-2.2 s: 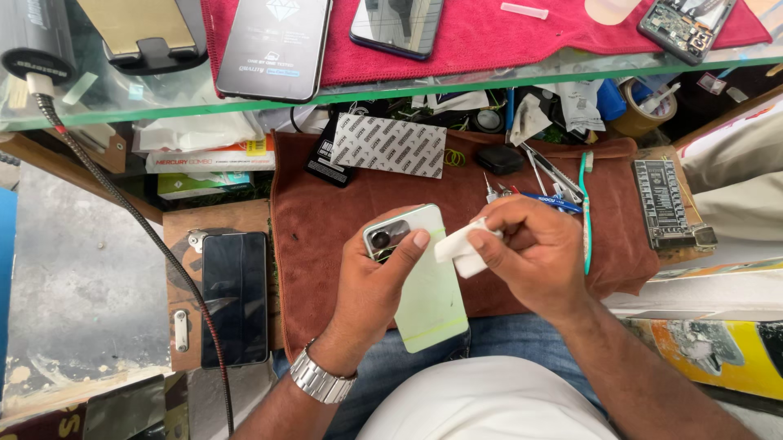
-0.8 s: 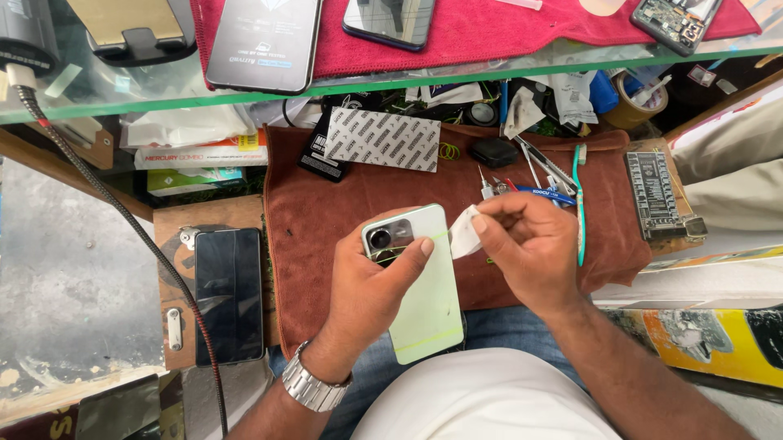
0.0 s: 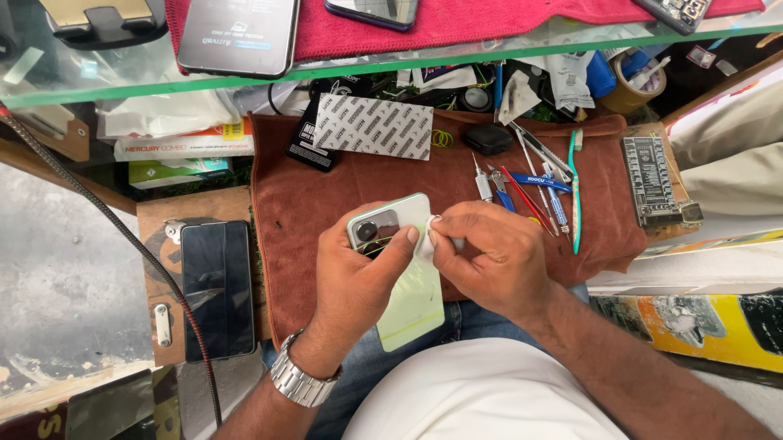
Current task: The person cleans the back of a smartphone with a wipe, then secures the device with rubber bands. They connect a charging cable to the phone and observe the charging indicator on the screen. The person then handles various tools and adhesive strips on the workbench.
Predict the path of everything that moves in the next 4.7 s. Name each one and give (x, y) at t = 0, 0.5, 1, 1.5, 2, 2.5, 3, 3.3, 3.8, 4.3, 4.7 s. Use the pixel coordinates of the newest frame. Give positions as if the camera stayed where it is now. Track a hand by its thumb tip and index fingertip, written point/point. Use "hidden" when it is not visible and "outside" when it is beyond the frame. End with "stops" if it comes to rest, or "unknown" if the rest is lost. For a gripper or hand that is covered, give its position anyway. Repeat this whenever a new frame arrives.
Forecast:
light green smartphone: (399, 271) (368, 248) (385, 256) (371, 246) (368, 243) (365, 241) (364, 244) (360, 241) (370, 247) (367, 227) (360, 224)
small white wipe: (429, 236) (422, 272) (428, 260) (420, 262) (426, 268) (430, 288) hidden hidden hidden (406, 291) (413, 295)
left hand: (413, 234)/(411, 217) (369, 205)/(366, 202) (381, 210)/(379, 209) (363, 204)/(358, 199) (363, 204)/(358, 195) (354, 202)/(349, 196) (354, 203)/(347, 191) (351, 198)/(347, 193) (360, 206)/(357, 187) (329, 189)/(337, 161) (326, 190)/(331, 167)
right hand: (429, 233)/(435, 222) (424, 268)/(424, 262) (433, 256)/(433, 249) (422, 274)/(415, 262) (423, 277)/(418, 266) (437, 275)/(437, 264) (420, 264)/(409, 247) (428, 275)/(408, 253) (425, 258)/(410, 241) (401, 302)/(383, 289) (406, 303)/(385, 286)

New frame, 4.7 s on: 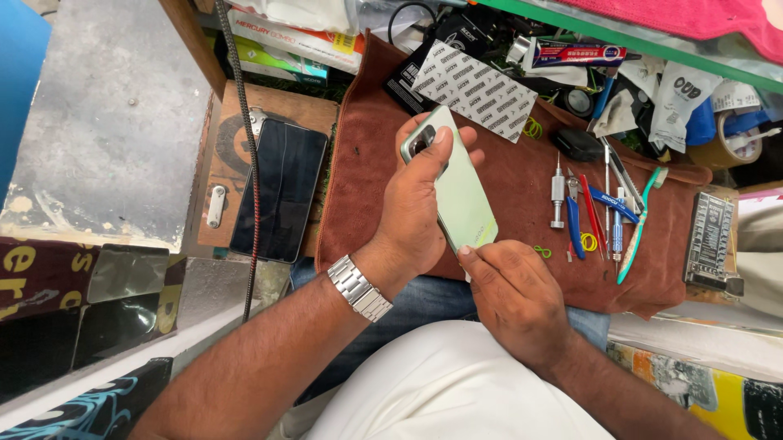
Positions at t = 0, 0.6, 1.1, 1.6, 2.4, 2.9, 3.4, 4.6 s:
light green smartphone: (450, 181) (456, 184) (444, 186) (460, 173) (509, 226) (533, 241) (549, 246) (477, 201)
small white wipe: (466, 269) (510, 218) (540, 184) stops
green rubber band: (542, 253) (542, 253) (542, 253) (543, 249) (523, 288) (627, 259) hidden (487, 184)
left hand: (438, 135)/(438, 117) (450, 148)/(441, 129) (408, 131)/(435, 116) (445, 180)/(425, 149) (502, 196)/(525, 208) (526, 212)/(554, 213) (539, 246)/(532, 240) (481, 181)/(480, 159)
right hand: (469, 271)/(460, 247) (469, 260)/(461, 238) (584, 208)/(582, 192) (550, 256)/(550, 246) (539, 262)/(518, 265) (567, 309)/(640, 186) (558, 260)/(544, 260) (599, 229)/(590, 224)

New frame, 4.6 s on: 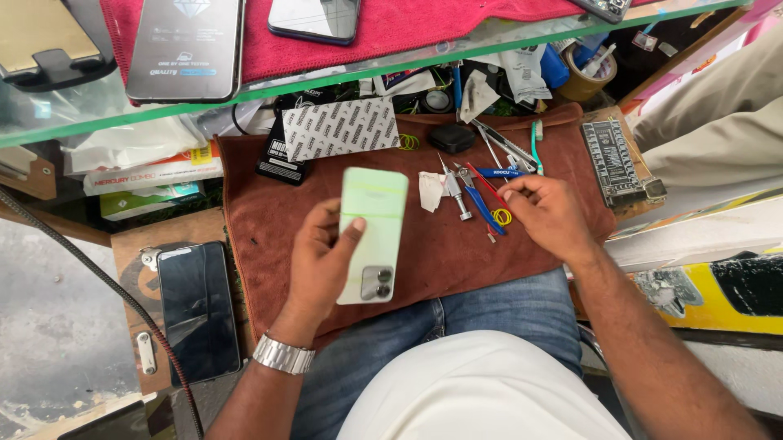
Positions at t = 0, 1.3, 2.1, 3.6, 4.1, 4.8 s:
light green smartphone: (371, 236) (390, 252) (398, 256) (445, 255) (407, 248) (441, 306)
green rubber band: (373, 216) (400, 281) (405, 285) hidden hidden hidden
yellow rubber band: (502, 216) hidden (514, 213) (463, 273) (464, 199) (425, 272)
left hand: (363, 218)/(358, 197) (370, 232)/(402, 239) (381, 229)/(413, 239) (421, 288)/(449, 264) (387, 272)/(436, 243) (432, 327)/(433, 305)
right hand: (501, 202)/(495, 200) (424, 255)/(412, 263) (631, 180)/(589, 157) (471, 266)/(466, 240) (552, 169)/(484, 152) (443, 321)/(402, 257)

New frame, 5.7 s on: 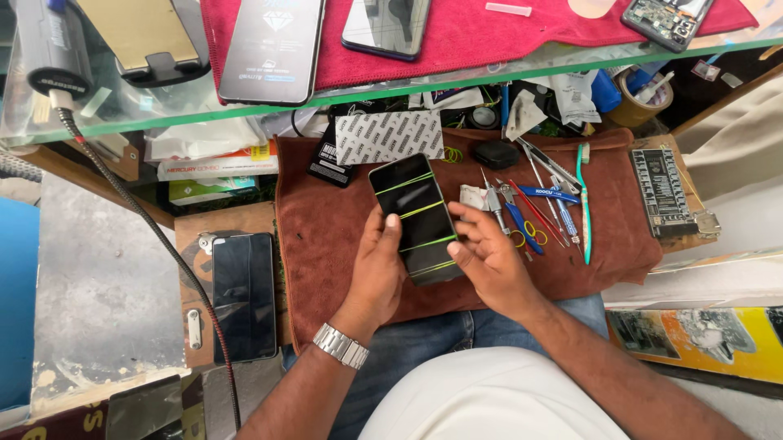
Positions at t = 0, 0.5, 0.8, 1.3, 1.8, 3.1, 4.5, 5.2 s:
light green smartphone: (416, 219) (427, 225) (428, 227) (425, 228) (441, 235) (457, 235) (475, 204) (498, 209)
green rubber band: (427, 243) (434, 249) (433, 253) (433, 253) (448, 261) (460, 255) (469, 216) (490, 223)
yellow rubber band: (421, 210) (428, 219) (429, 221) (427, 221) (440, 226) (456, 221) (482, 190) (508, 194)
gray cordless rotary tool: (51, 46) (51, 46) (51, 46) (51, 46) (51, 46) outside hidden hidden
braided charging cable with white plug: (171, 251) (171, 251) (171, 251) (171, 251) (171, 251) (119, 336) (346, 327) (346, 329)
left hand: (394, 215)/(404, 198) (395, 223)/(418, 213) (395, 223)/(416, 217) (396, 223)/(415, 213) (418, 232)/(426, 225) outside (462, 286)/(455, 262) (477, 294)/(479, 273)
right hand: (453, 249)/(446, 208) (455, 256)/(456, 216) (450, 267)/(456, 220) (450, 270)/(456, 220) (477, 251)/(451, 214) (492, 234)/(455, 215) (483, 212)/(476, 194) (506, 222)/(499, 193)

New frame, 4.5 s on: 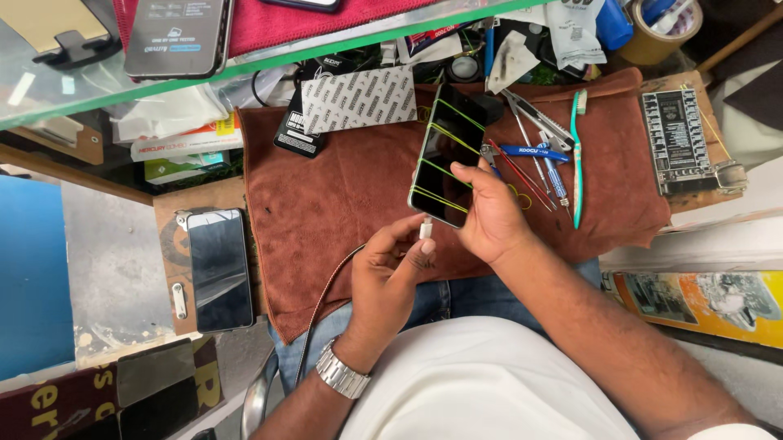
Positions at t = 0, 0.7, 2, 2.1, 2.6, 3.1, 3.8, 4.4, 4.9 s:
light green smartphone: (448, 155) (466, 160) (473, 170) (472, 171) stops
green rubber band: (442, 170) (457, 177) (454, 206) (452, 208) (455, 212) stops
yellow rubber band: (455, 138) (476, 141) (474, 162) (473, 164) (472, 167) stops
left hand: (427, 249)/(425, 223) (438, 258)/(444, 234) (447, 267)/(453, 258) (447, 267)/(454, 257) (448, 268)/(454, 259) (447, 269)/(453, 259) (447, 266)/(453, 258) (449, 267)/(455, 260) (447, 263)/(459, 261)
right hand: (456, 164)/(450, 144) (473, 175)/(468, 141) (483, 202)/(483, 145) (483, 206)/(482, 146) (501, 203)/(485, 149) stops

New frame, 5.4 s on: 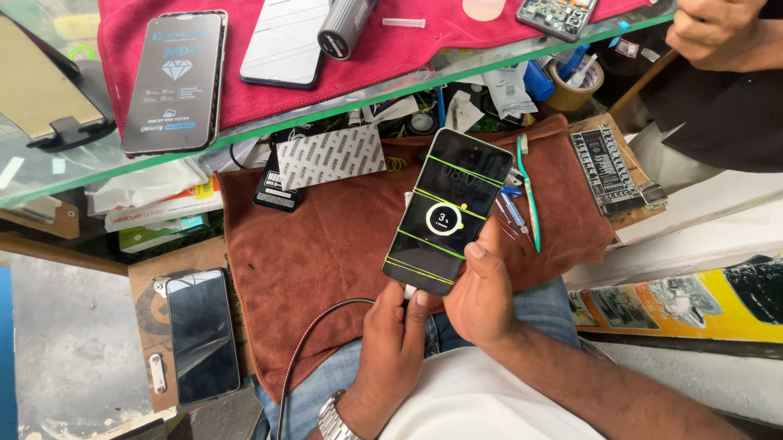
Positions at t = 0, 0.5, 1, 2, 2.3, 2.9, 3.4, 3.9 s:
light green smartphone: (447, 211) (447, 212) (481, 203) (378, 295) (373, 309) (353, 299) (351, 295) (353, 289)
green rubber band: (431, 244) (428, 248) (463, 238) (405, 328) (400, 341) (371, 332) (369, 327) (362, 330)
yellow rubber band: (450, 204) (450, 207) (485, 197) (373, 286) (370, 304) (351, 295) (349, 290) (348, 287)
left hand: (422, 293)/(426, 294) (416, 294)/(415, 293) (242, 299)/(228, 285) (261, 257)/(388, 235) (260, 280)/(381, 249) (247, 269)/(373, 230) (254, 262)/(369, 237) (268, 257)/(367, 238)
right hand: (475, 247)/(463, 187) (483, 258)/(462, 183) (524, 239)/(495, 174) (455, 311)/(427, 256) (445, 316)/(423, 270) (435, 317)/(405, 268) (428, 317)/(400, 267) (363, 372)/(341, 304)

